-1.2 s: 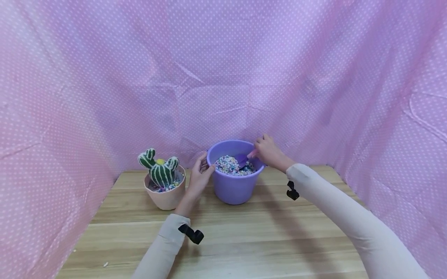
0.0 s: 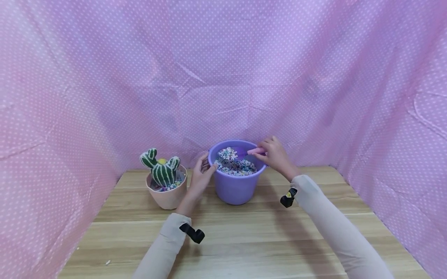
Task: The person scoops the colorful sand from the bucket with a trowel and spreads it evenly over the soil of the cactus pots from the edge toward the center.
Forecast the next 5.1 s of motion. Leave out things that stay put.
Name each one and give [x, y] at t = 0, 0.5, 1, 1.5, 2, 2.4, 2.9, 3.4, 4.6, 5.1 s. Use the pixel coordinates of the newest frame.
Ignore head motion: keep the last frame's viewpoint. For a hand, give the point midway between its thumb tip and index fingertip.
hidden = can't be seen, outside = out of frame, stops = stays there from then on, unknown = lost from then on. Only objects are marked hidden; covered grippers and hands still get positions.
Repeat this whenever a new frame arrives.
purple trowel with pink handle: [242, 153] [242, 154] [241, 155] [239, 151] [220, 150] [206, 158] [196, 169] [195, 172] stops
left hand: [210, 159] [210, 159] [210, 159] [201, 160] [147, 159] [135, 170] [146, 180] stops
right hand: [254, 153] [255, 154] [255, 155] [253, 151] [235, 150] [219, 156] [208, 165] [206, 168] [203, 167] [203, 166]

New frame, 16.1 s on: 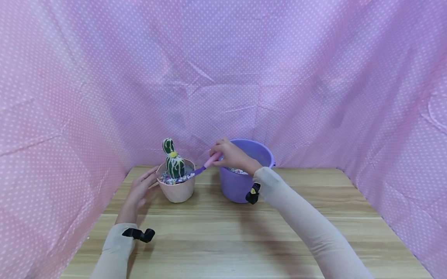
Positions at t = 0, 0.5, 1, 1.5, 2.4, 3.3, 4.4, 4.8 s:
purple trowel with pink handle: [201, 169] [199, 170] [202, 168] [201, 168] [203, 169] [211, 159] [261, 159] [252, 158]
left hand: [154, 171] [155, 170] [154, 172] [154, 172] [154, 170] [149, 168] [217, 159] [218, 160]
right hand: [209, 162] [208, 163] [210, 160] [210, 160] [211, 161] [225, 153] [270, 153] [258, 154]

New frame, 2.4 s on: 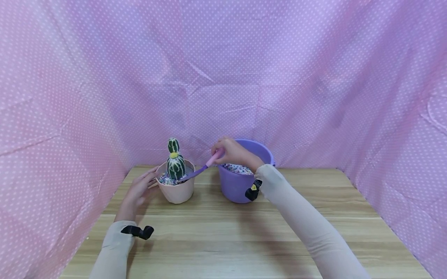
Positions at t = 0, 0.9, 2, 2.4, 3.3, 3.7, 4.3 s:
purple trowel with pink handle: [203, 169] [211, 159] [261, 160] [251, 158] [249, 160] stops
left hand: [154, 170] [149, 168] [217, 159] stops
right hand: [211, 161] [224, 153] [270, 153] [258, 155] [256, 159] stops

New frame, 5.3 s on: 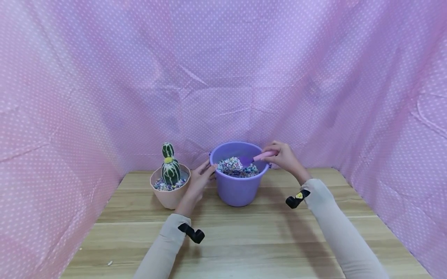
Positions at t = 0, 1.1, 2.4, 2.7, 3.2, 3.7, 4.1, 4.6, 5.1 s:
purple trowel with pink handle: [248, 160] [247, 153] [212, 158] [209, 163] [202, 166] [201, 167] [199, 168] stops
left hand: [211, 163] [211, 162] [143, 174] [146, 179] [147, 179] [149, 176] stops
right hand: [262, 157] [259, 149] [224, 154] [219, 157] [213, 160] [210, 159] stops

